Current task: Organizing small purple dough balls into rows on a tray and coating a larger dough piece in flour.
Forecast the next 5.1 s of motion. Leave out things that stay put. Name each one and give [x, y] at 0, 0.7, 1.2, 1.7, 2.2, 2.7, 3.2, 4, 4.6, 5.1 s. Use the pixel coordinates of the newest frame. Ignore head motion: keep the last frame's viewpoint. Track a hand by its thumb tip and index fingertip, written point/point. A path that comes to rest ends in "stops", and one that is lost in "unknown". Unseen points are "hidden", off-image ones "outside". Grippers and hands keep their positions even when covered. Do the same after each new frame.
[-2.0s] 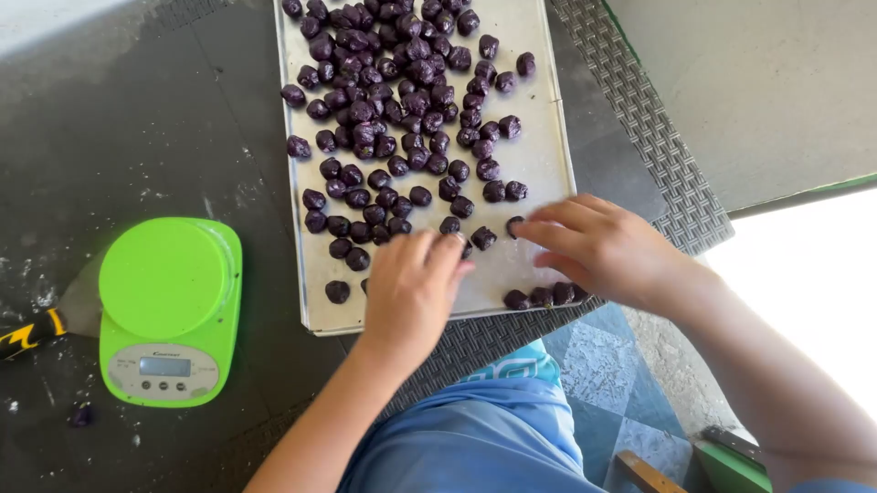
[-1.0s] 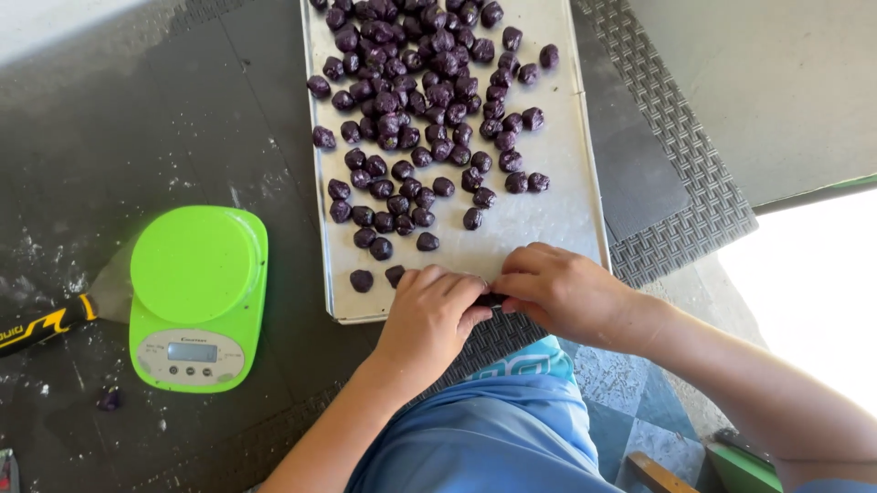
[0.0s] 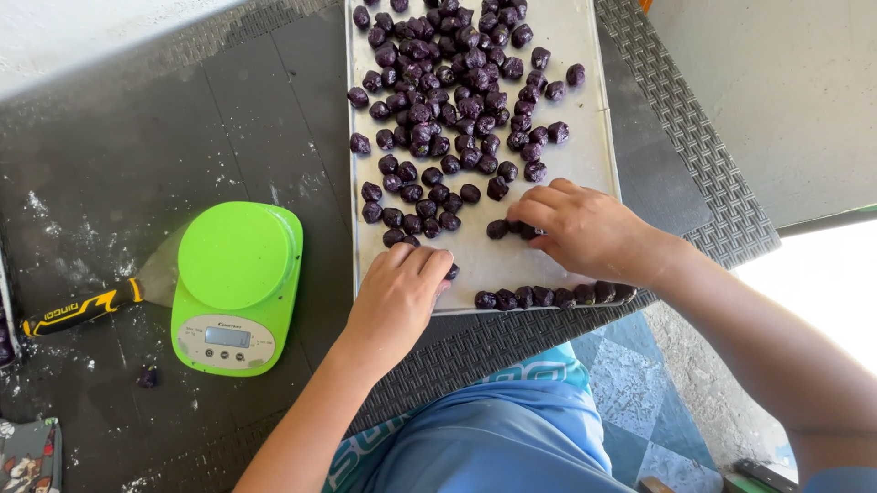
small purple dough ball: [451, 271] [445, 275] [385, 310] [370, 315] [347, 313] [353, 306] [368, 307] hidden hidden hidden
bunch of purple dough balls: [515, 227] [492, 230] [433, 289] [433, 303] hidden hidden hidden hidden hidden hidden
small purple dough ball: [387, 278] [387, 278] [387, 278] [387, 278] [393, 294] [399, 309] [389, 306] hidden hidden hidden
bunch of purple dough balls: hidden hidden hidden hidden hidden hidden hidden [520, 188] [519, 187] [500, 211]
left hand: [448, 284]/[451, 262] [444, 285]/[445, 268] [389, 320]/[386, 304] [371, 328]/[372, 308] [347, 323]/[345, 306] [355, 317]/[351, 299] [371, 319]/[372, 270] [415, 269]/[404, 249] [414, 265]/[408, 248] [408, 271]/[404, 254]
right hand: [535, 244]/[515, 216] [492, 246]/[490, 219] [429, 306]/[418, 281] [440, 311]/[438, 293] [403, 310]/[380, 271] [401, 323]/[397, 304] [400, 317]/[377, 286] [522, 212]/[513, 167] [518, 228]/[518, 163] [493, 234]/[497, 199]

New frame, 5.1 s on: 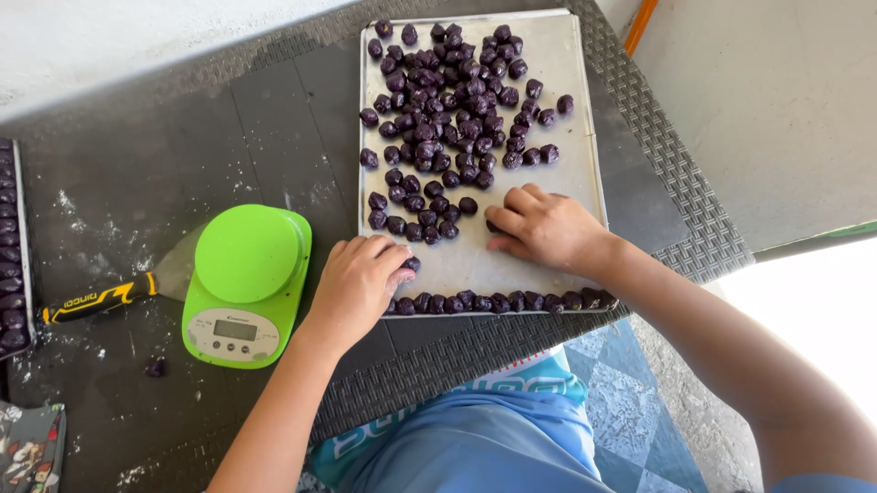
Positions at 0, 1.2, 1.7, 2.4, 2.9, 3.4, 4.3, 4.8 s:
bunch of purple dough balls: [410, 264] [528, 275] [563, 287] [519, 284] [518, 284] stops
bunch of purple dough balls: [496, 223] [567, 274] [598, 276] [596, 269] [594, 277] stops
left hand: [409, 275]/[406, 260] [527, 283]/[530, 267] [558, 295]/[570, 278] [510, 288]/[520, 276] [508, 291]/[517, 276] [490, 304]/[507, 283] [420, 346]/[417, 327] [433, 336]/[426, 322]
right hand: [489, 244]/[494, 213] [567, 278]/[556, 258] [607, 282]/[594, 263] [598, 280]/[597, 258] [605, 287]/[592, 267] [665, 219]/[656, 210] [700, 234]/[681, 231] [699, 233]/[678, 233]

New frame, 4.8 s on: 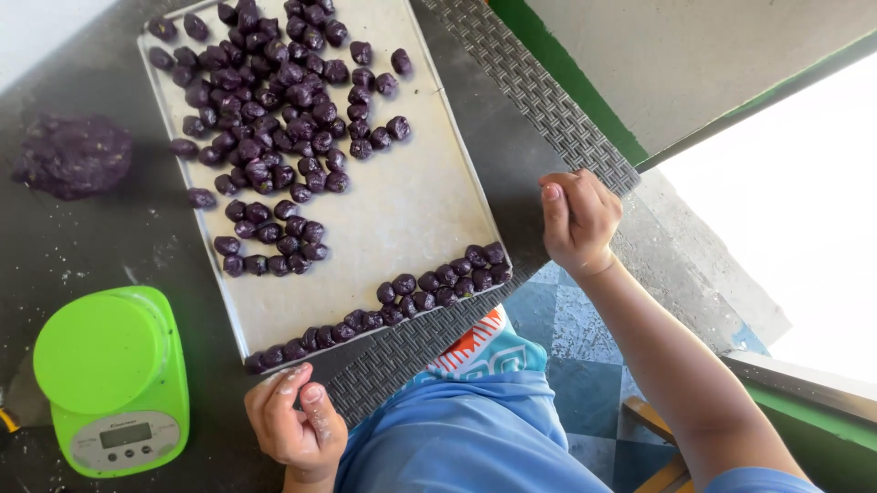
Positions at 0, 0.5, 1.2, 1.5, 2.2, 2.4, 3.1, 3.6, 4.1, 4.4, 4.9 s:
left hand: [308, 387]/[303, 369] [307, 378]/[305, 363] [297, 389]/[298, 365] [296, 398]/[299, 374] [308, 410]/[311, 387] [317, 416]/[323, 390] [315, 430]/[322, 406] [310, 420]/[319, 402] [318, 413]/[326, 397] [313, 412]/[319, 395] [315, 409]/[319, 394]
right hand: [555, 186]/[542, 186] [558, 188]/[541, 190] [555, 180]/[543, 187] [555, 180]/[544, 188] [558, 187]/[546, 193] [558, 185]/[552, 191] [544, 179]/[540, 189] [544, 178]/[541, 187] [549, 177]/[546, 187] [542, 177]/[541, 189] [533, 174]/[537, 187]

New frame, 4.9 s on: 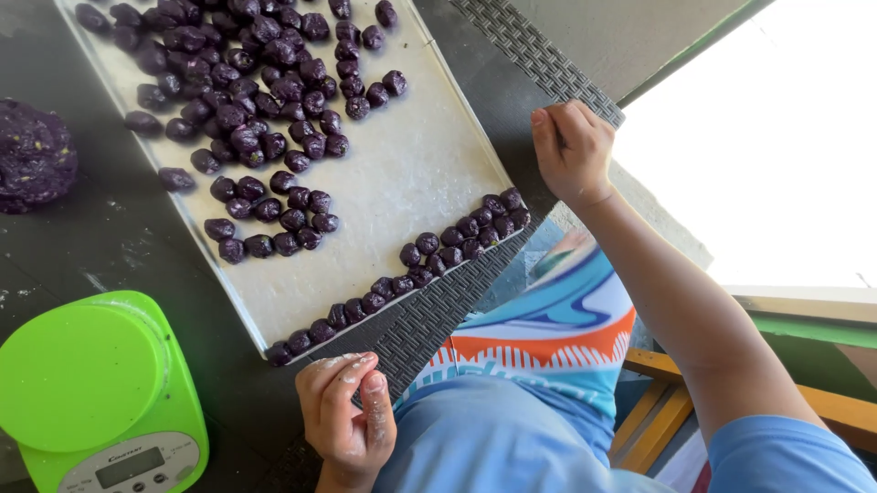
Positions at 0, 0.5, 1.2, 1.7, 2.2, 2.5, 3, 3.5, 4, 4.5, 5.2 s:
metal baking tray: [290, 148] [290, 148] [290, 148] [290, 148] [290, 148] [290, 148] [290, 148] [302, 132] [359, 125] [368, 134] [368, 134]
bunch of purple dough balls: hidden hidden hidden hidden hidden hidden hidden hidden hidden [399, 217] [468, 225]
bunch of purple dough balls: hidden hidden hidden hidden hidden hidden hidden hidden hidden [359, 223] [440, 247]
left hand: [370, 376]/[369, 362] [375, 364]/[373, 353] [296, 392]/[295, 379] [260, 397]/[258, 386] [134, 376]/[128, 367] [191, 123]/[186, 118] [123, 164]/[111, 150] [181, 219]/[184, 255] [308, 231]/[324, 270] [408, 241]/[378, 214] [446, 254]/[432, 246]
right hand: [541, 110]/[542, 127] [546, 108]/[547, 126] [446, 236]/[443, 241] [432, 251]/[412, 260] [559, 265]/[558, 255] [521, 277]/[519, 268] [522, 308]/[519, 300] [601, 261]/[602, 270] [526, 92]/[525, 95] [415, 222]/[373, 202] [478, 240]/[465, 221]

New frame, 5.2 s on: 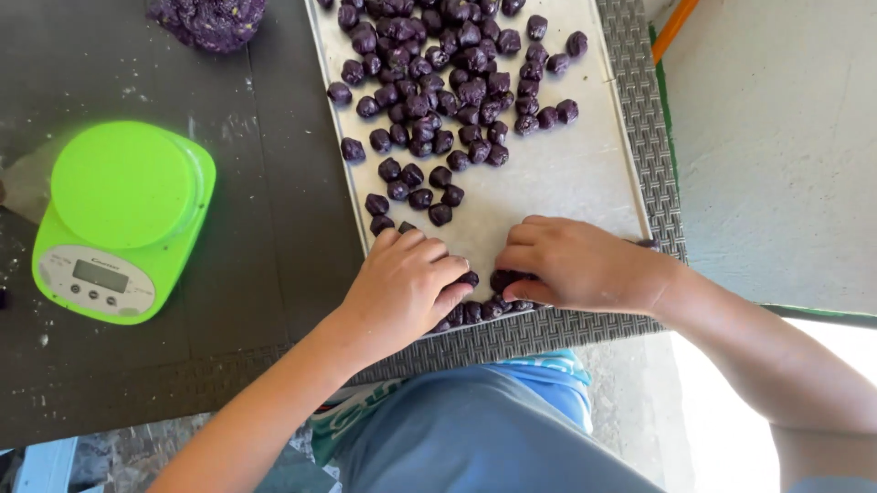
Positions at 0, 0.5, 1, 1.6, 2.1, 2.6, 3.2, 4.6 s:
bunch of purple dough balls: [467, 279] [488, 291] [468, 292] hidden hidden hidden hidden hidden
bunch of purple dough balls: hidden [411, 234] [402, 235] [392, 271] [407, 308] [420, 310] [400, 307] hidden
bunch of purple dough balls: [445, 205] [445, 205] [440, 218] [425, 283] [439, 303] [434, 307] [457, 297] hidden
bunch of purple dough balls: hidden hidden hidden hidden hidden hidden [542, 123] [554, 267]
left hand: [467, 289]/[461, 274] [486, 297]/[482, 285] [397, 250]/[396, 229] [395, 286]/[382, 266] [397, 322]/[403, 309] [415, 318]/[413, 313] [383, 208]/[378, 182] [489, 288]/[494, 273]
right hand: [503, 300]/[504, 276] [510, 286]/[503, 278] [439, 233]/[438, 208] [424, 297]/[418, 287] [445, 303]/[445, 294] [433, 310]/[446, 302] [626, 174]/[627, 156] [560, 269]/[543, 273]

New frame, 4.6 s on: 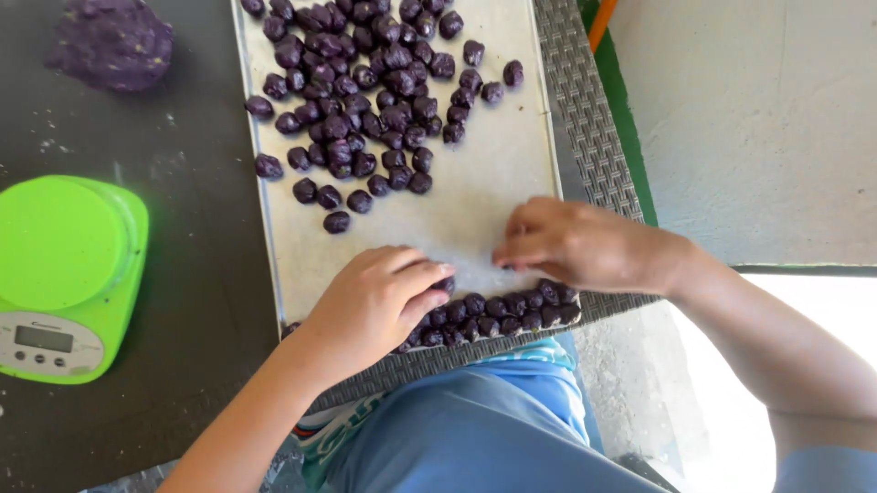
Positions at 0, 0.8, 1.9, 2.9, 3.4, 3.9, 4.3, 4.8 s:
bunch of purple dough balls: [444, 283] [490, 284] hidden hidden hidden hidden hidden hidden
bunch of purple dough balls: [510, 263] [543, 278] hidden hidden hidden hidden hidden hidden
bunch of purple dough balls: hidden [510, 73] [432, 293] [448, 290] hidden hidden hidden hidden
bunch of purple dough balls: hidden hidden hidden [322, 272] [318, 307] [329, 306] stops
bunch of purple dough balls: hidden hidden hidden [443, 163] [350, 303] [373, 303] stops
small purple dough ball: [269, 167] [269, 167] [269, 167] [269, 167] [269, 167] [273, 168] [282, 316] [290, 302]
left hand: [443, 295]/[448, 278] [428, 227]/[432, 211] [396, 307]/[412, 287] [311, 284]/[321, 266] [308, 320]/[310, 307] [272, 181]/[266, 164] [283, 329]/[292, 314] [330, 198]/[280, 154]
right hand: [514, 265]/[499, 271] [529, 115]/[514, 74] [447, 291]/[436, 290] [443, 175]/[439, 148] [359, 308]/[370, 301] [415, 190]/[409, 152] [427, 197]/[434, 174] [445, 141]/[448, 104]

